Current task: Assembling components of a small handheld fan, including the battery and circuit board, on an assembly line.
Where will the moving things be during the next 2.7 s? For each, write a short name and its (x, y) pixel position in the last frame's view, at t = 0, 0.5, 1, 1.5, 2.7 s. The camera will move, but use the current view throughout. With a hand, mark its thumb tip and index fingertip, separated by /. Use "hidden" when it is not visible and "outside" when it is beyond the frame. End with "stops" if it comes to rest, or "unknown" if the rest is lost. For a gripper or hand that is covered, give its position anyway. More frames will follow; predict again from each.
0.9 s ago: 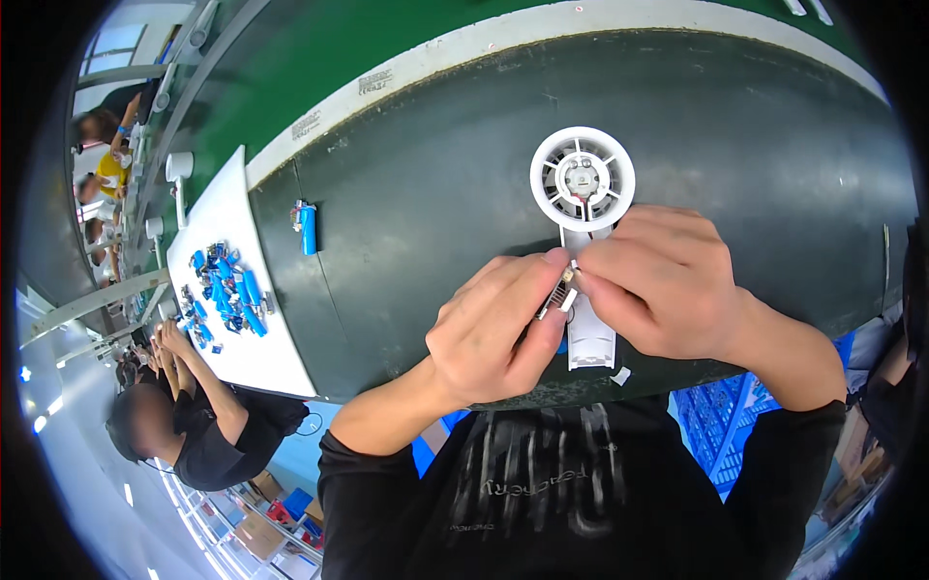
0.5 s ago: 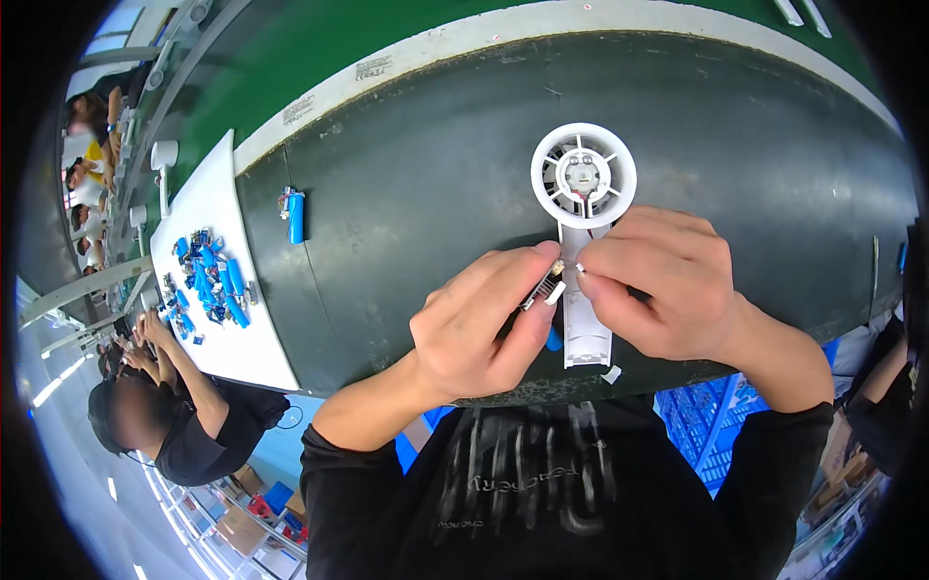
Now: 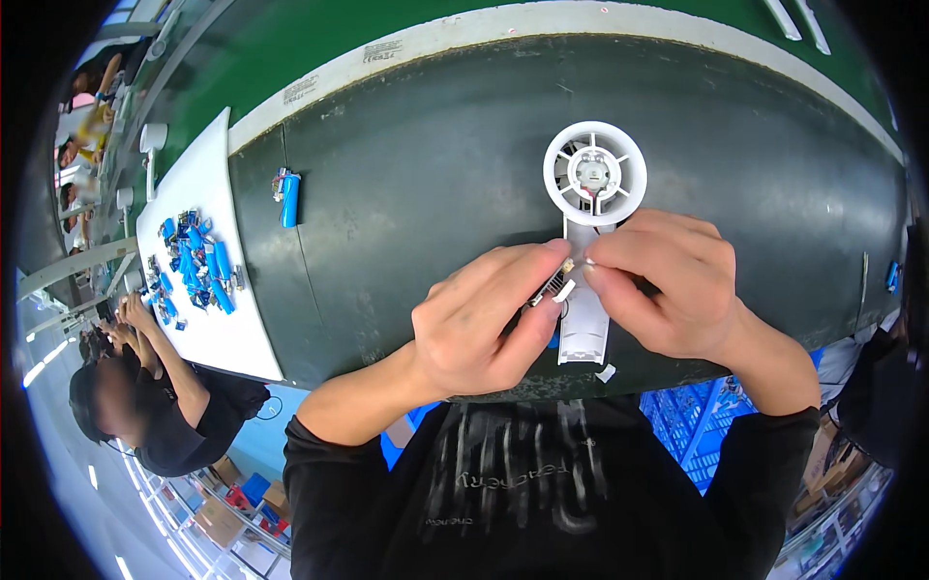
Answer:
white handheld fan housing with motor and wire: (592, 213) (593, 217) (586, 218) (585, 225) (582, 233)
left hand: (541, 295)/(552, 248) (556, 298)/(557, 251) (548, 298)/(553, 255) (544, 305)/(548, 259) (539, 284)/(545, 310)
right hand: (595, 272)/(597, 258) (592, 273)/(599, 267) (590, 282)/(595, 272) (595, 283)/(593, 280) (595, 299)/(598, 292)

